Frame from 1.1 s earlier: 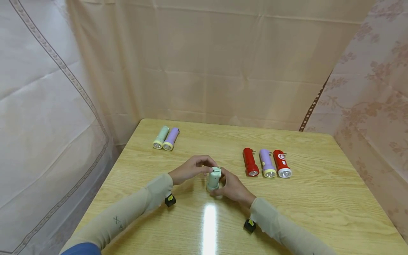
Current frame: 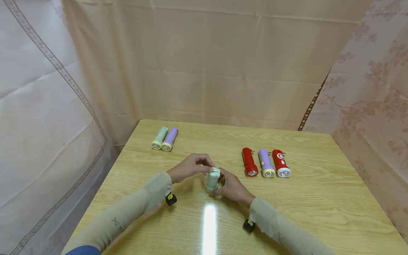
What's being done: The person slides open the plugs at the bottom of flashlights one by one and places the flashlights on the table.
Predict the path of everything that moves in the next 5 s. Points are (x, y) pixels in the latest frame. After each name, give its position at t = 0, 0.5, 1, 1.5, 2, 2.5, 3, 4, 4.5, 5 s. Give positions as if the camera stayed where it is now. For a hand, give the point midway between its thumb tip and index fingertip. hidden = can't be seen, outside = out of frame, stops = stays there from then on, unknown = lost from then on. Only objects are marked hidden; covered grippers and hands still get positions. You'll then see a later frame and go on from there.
mint green flashlight: (213, 180) (213, 180) (213, 180) (212, 181) (212, 180) (211, 177) (211, 177) (209, 179) (211, 176) (217, 170)
left hand: (215, 169) (215, 169) (215, 169) (215, 169) (214, 173) (214, 167) (212, 163) (211, 163) (213, 161) (219, 155)
right hand: (211, 185) (211, 184) (210, 184) (210, 184) (209, 183) (212, 185) (211, 187) (210, 188) (212, 187) (220, 180)

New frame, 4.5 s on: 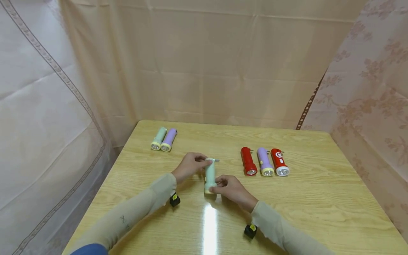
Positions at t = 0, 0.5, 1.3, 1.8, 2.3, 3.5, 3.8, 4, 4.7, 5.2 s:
mint green flashlight: (210, 176) (216, 170) (226, 162) (229, 160) stops
left hand: (212, 161) (218, 155) (226, 149) (230, 147) (231, 148) (231, 149) (231, 149) (231, 150) (230, 150) (225, 151)
right hand: (212, 187) (219, 179) (230, 170) (232, 168) (233, 168) (233, 166) stops

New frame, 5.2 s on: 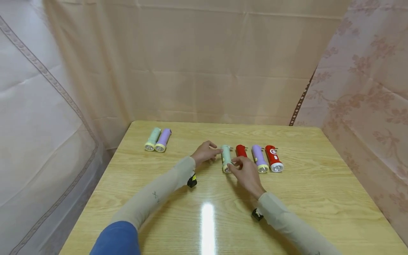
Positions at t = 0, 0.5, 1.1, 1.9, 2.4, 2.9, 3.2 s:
left hand: (220, 149) (215, 158) (208, 172) (201, 167) (186, 149) (169, 134) (162, 128)
right hand: (230, 163) (233, 168) (230, 180) (221, 179) (206, 175) (190, 168) (183, 166)

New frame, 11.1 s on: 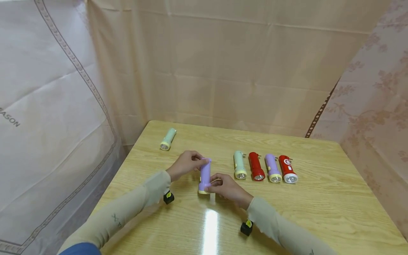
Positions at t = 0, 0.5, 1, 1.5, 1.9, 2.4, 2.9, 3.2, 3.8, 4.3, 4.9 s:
purple flashlight: (205, 176) (206, 177) (206, 178) (206, 179) (206, 183) (207, 184) stops
left hand: (207, 161) (208, 162) (208, 163) (207, 165) (208, 171) (208, 177) (207, 179) (207, 175) stops

